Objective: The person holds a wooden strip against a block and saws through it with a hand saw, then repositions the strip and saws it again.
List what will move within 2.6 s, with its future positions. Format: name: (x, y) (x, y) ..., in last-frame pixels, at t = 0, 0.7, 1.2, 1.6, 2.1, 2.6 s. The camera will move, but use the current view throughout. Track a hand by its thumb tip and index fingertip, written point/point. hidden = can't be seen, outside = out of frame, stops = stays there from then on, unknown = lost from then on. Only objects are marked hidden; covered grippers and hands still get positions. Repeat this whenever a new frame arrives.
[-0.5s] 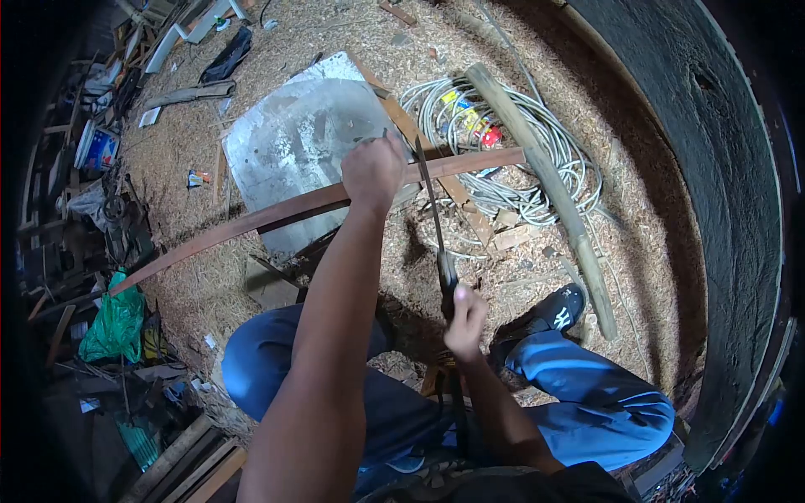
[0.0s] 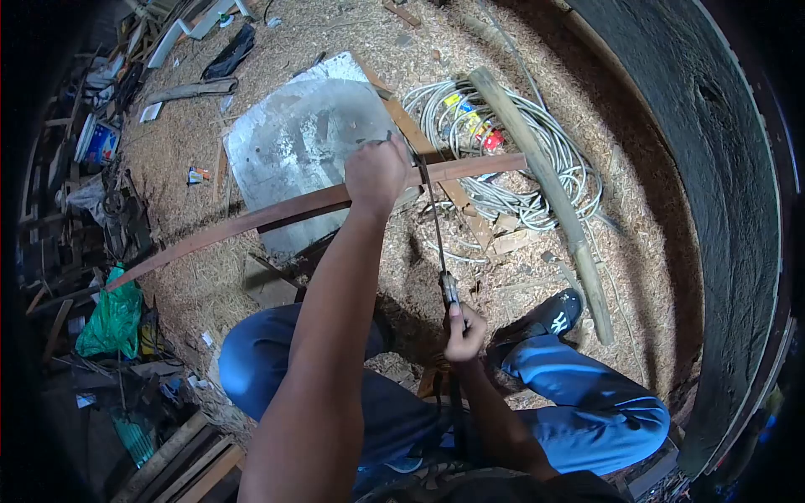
hand saw with black handle: (443, 259) (440, 229) (439, 240) (439, 230) (441, 250) (443, 261)
right hand: (451, 294)/(448, 314) (465, 266)/(459, 291) (460, 281)/(453, 302) (465, 272)/(458, 292) (466, 293)/(455, 311) (459, 305)/(458, 313)

